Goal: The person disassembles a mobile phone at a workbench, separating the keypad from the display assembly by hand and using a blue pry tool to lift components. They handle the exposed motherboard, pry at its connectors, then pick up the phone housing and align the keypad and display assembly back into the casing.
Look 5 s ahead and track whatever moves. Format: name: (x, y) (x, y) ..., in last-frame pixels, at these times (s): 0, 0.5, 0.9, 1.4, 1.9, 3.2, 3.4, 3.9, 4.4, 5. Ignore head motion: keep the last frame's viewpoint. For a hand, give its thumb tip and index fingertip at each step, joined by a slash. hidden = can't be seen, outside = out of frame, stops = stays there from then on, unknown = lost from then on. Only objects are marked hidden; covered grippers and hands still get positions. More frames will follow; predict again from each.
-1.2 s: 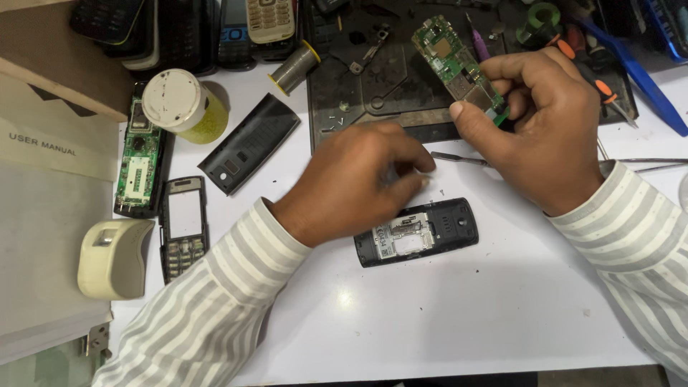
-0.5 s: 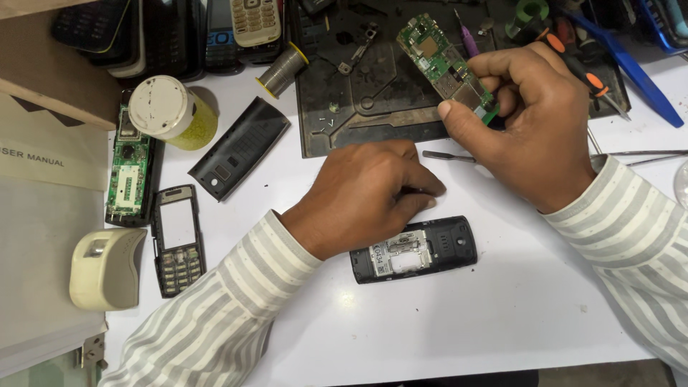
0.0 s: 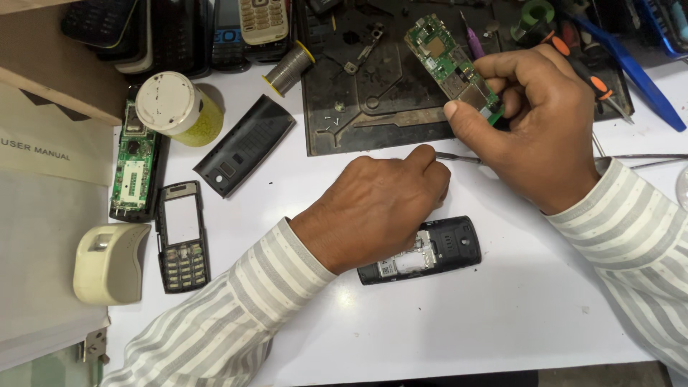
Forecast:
green phone motherboard with display: (454, 69) (451, 68) (450, 68) (448, 68) (443, 70) (446, 66) (450, 69) (442, 96) (453, 115) (422, 140)
black phone housing with metal plate: (418, 250) (418, 250) (418, 250) (418, 250) (422, 213) (370, 195) (352, 154) (336, 175) (332, 168) (315, 190)
left hand: (404, 206)/(417, 189) (312, 111)/(307, 116) (321, 98)/(316, 97) (418, 297)/(409, 216) (401, 249)/(396, 216) (373, 202)/(391, 164) (330, 158)/(366, 113) (308, 113)/(386, 125) (296, 106)/(368, 101) (337, 125)/(381, 110)
right hand: (454, 108)/(478, 69) (454, 107)/(477, 70) (452, 107)/(476, 69) (449, 107)/(475, 72) (447, 113)/(473, 78) (448, 106)/(472, 69) (452, 110)/(475, 71) (446, 141)/(468, 90) (496, 138)/(444, 128) (447, 177)/(443, 116)

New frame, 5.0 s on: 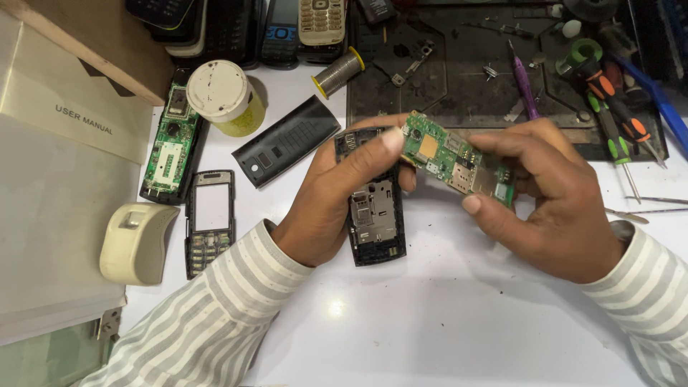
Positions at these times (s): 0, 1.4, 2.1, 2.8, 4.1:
green phone motherboard with display: (457, 161) (469, 185) (487, 129) (484, 117) (531, 109)
black phone housing with metal plate: (372, 198) (378, 207) (426, 202) (442, 199) (439, 218)
left hand: (386, 138)/(421, 128) (398, 167)/(435, 128) (405, 168)/(417, 126) (409, 217)/(433, 140) (382, 245)/(399, 178)
right hand: (474, 199)/(477, 141) (515, 152)/(462, 179) (535, 143)/(471, 146) (500, 175)/(491, 122) (536, 142)/(523, 99)

